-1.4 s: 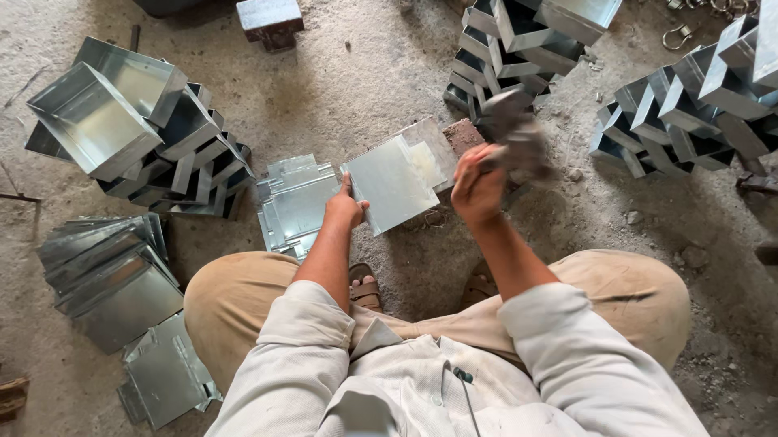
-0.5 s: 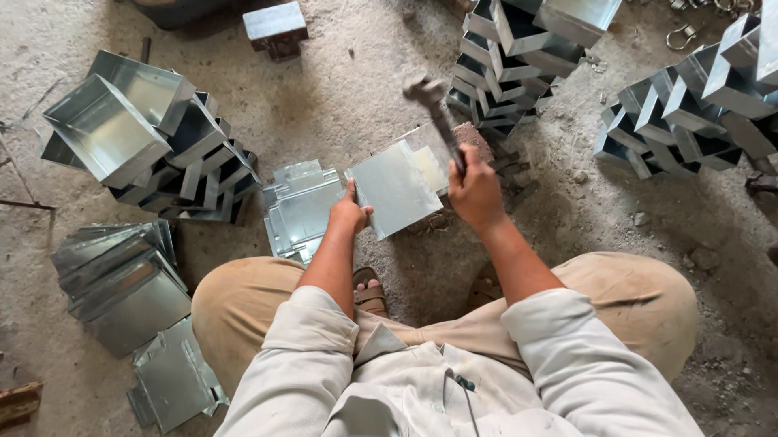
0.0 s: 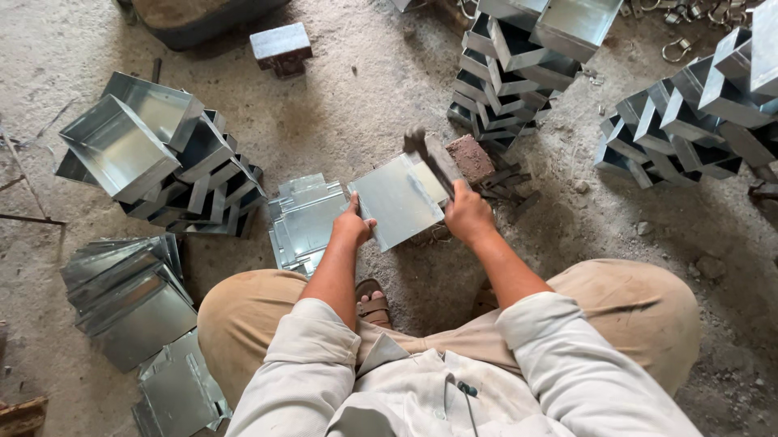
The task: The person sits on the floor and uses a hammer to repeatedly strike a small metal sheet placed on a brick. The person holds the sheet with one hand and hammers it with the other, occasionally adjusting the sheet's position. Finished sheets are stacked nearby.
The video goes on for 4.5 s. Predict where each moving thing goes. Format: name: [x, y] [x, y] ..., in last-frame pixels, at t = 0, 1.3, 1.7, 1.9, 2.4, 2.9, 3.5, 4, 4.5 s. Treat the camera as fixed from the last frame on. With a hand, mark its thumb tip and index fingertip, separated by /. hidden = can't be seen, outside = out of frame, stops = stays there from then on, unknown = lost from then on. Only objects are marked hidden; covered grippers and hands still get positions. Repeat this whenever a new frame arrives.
ball-peen hammer: [435, 170] [421, 148] [419, 164] [432, 128] [439, 187] [463, 188] [464, 189] [466, 185] [459, 191]
notched metal sheet: [397, 200] [397, 206] [391, 199] [368, 182] [367, 177] [356, 176] [101, 331] [218, 390] [214, 400]
left hand: [372, 223]/[350, 189] [373, 229]/[349, 195] [372, 221]/[339, 186] [354, 210]/[319, 181] [352, 208]/[316, 182] [322, 171]/[312, 147] [56, 415]/[66, 404] [255, 357]/[262, 359] [294, 263]/[292, 264]
right hand: [451, 196]/[456, 186] [429, 161]/[434, 172] [425, 170]/[434, 181] [445, 155]/[445, 169] [446, 195]/[461, 206] [452, 202]/[474, 214] [458, 206]/[474, 200] [462, 201]/[478, 192] [459, 209]/[473, 189]

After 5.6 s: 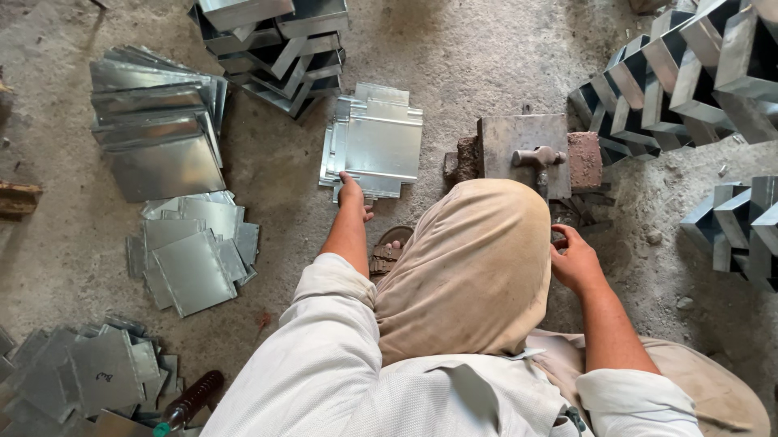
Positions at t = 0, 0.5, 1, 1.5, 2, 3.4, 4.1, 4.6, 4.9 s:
ball-peen hammer: [542, 182] [542, 177] [534, 203] [535, 218] [702, 186] [535, 206] [570, 191] [537, 209] [777, 281]
notched metal sheet: [382, 144] [382, 141] [424, 109] [522, 113] [482, 180] [481, 155] stops
left hand: [341, 171]/[354, 188] [353, 166]/[363, 177] [387, 95]/[380, 99] [442, 40]/[441, 56] [440, 156]/[397, 145] [442, 149]/[394, 110] [441, 150]/[398, 108] stops
right hand: [544, 244]/[556, 227] [546, 244]/[554, 228] [527, 237]/[543, 227] [535, 236]/[532, 238] [635, 224]/[660, 213] [535, 210]/[532, 234] [570, 213]/[549, 233] [537, 211]/[533, 232] [715, 296]/[667, 253]

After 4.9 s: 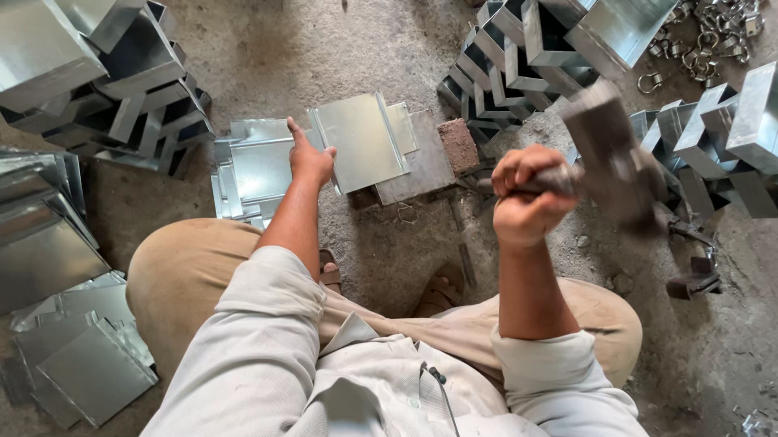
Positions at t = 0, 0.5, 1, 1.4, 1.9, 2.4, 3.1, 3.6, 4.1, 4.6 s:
ball-peen hammer: [577, 176] [536, 145] [458, 144] [419, 183] [484, 185] [567, 190] [474, 177] [569, 196] [582, 140] [519, 122]
notched metal sheet: [359, 143] [360, 145] [363, 146] [363, 146] [365, 145] [366, 148] [369, 152] [371, 154] [373, 158] [369, 163]
left hand: [332, 152]/[283, 119] [334, 154]/[285, 119] [336, 155]/[288, 119] [336, 153]/[289, 118] [338, 154]/[292, 118] [338, 157]/[294, 117] [340, 161]/[300, 122] [341, 162]/[300, 123] [343, 165]/[302, 125] [339, 169]/[302, 127]
right hand: [543, 200]/[509, 180] [522, 187]/[492, 176] [469, 174]/[450, 190] [420, 188]/[431, 211] [477, 200]/[454, 193] [542, 210]/[515, 183] [454, 196]/[450, 196] [530, 213]/[509, 192] [549, 185]/[521, 166] [505, 158]/[487, 168]

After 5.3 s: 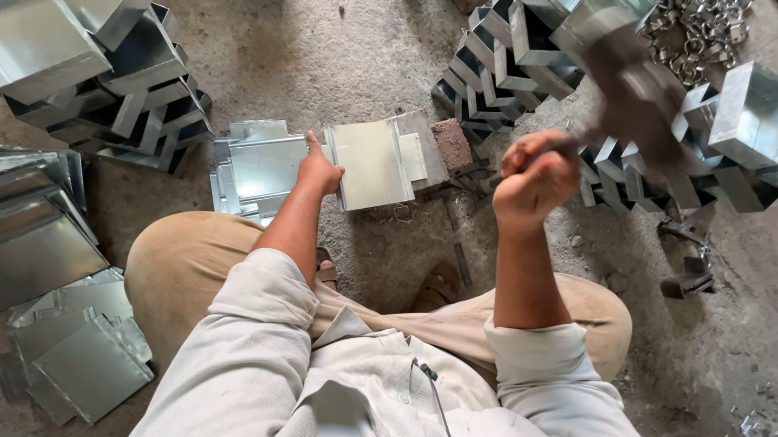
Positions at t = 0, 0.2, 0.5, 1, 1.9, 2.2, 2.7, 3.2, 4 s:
ball-peen hammer: [593, 131] [456, 169] [477, 130] [425, 158] [631, 144] [418, 175] [506, 182] [642, 162] [457, 158]
right hand: [549, 163]/[523, 156] [437, 185]/[439, 187] [473, 162]/[468, 180] [423, 169]/[434, 189] [560, 155]/[540, 144] [420, 182]/[425, 189] [469, 178]/[477, 172] [554, 153]/[543, 148] [432, 161]/[435, 160]

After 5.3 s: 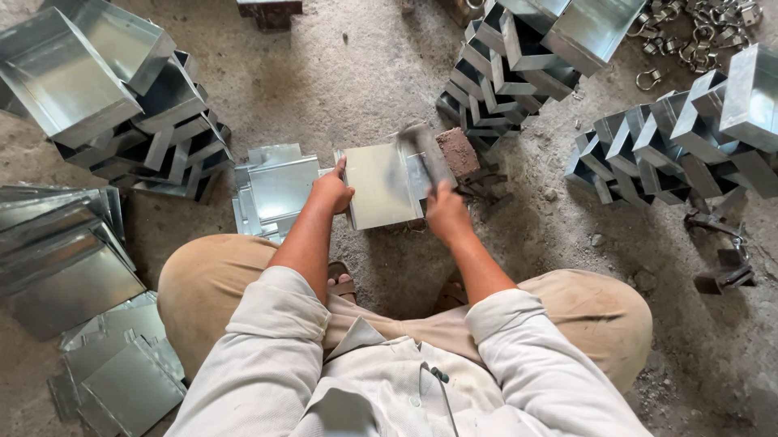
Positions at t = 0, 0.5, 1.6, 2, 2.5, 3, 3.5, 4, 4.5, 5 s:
ball-peen hammer: [428, 168] [518, 156] [439, 178] [468, 132] [598, 117] [551, 159] [435, 184] [450, 176] [535, 193] [544, 171]
notched metal sheet: [381, 185] [379, 186] [376, 187] [370, 169] [392, 169] [386, 168] [371, 154] stops
left hand: [350, 192]/[341, 155] [350, 193]/[343, 155] [347, 190]/[302, 148] [336, 148]/[334, 153] [344, 205]/[369, 186] [366, 186]/[307, 164] [363, 179]/[327, 138] [364, 178]/[334, 142] stops
right hand: [429, 181]/[437, 181] [459, 158]/[461, 157] [434, 191]/[437, 204] [473, 154]/[456, 178] [553, 150]/[552, 150] [514, 175]/[515, 184] [439, 196]/[443, 192] [439, 199]/[450, 200] [505, 199]/[496, 190] [505, 194]/[492, 187]

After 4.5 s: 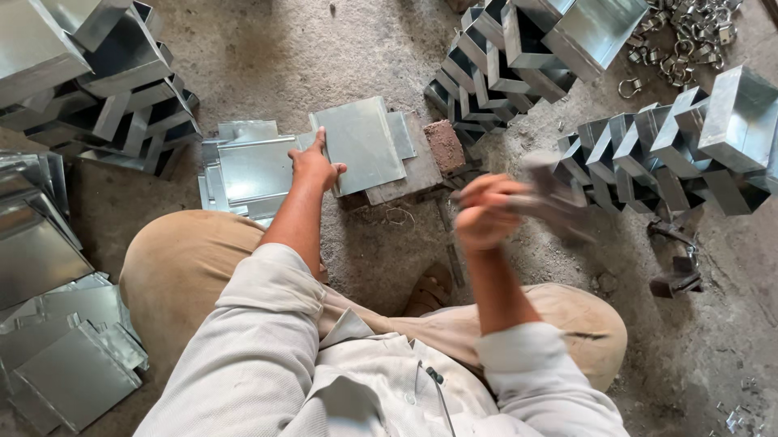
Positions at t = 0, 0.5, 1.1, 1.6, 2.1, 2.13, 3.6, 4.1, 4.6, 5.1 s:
ball-peen hammer: [529, 203] [542, 182] [563, 182] [565, 146] [487, 124] [509, 126] [413, 162] [461, 168] [498, 158] [500, 124]
notched metal sheet: [359, 146] [361, 146] [363, 151] [363, 154] [362, 159] [362, 158] [357, 157] [356, 162] [359, 165] [362, 166]
left hand: [345, 172]/[321, 128] [345, 173]/[323, 129] [345, 179]/[327, 137] [344, 182]/[330, 141] [339, 183]/[330, 147] [339, 183]/[330, 147] [326, 187]/[324, 150] [321, 190]/[322, 154] [326, 193]/[328, 158] [325, 193]/[330, 159]
right hand: [499, 205]/[490, 196] [503, 201]/[487, 192] [532, 206]/[510, 185] [534, 178]/[505, 169] [476, 159]/[465, 170] [489, 167]/[474, 170] [416, 179]/[417, 184] [445, 181]/[439, 187] [482, 180]/[464, 175] [488, 158]/[470, 165]

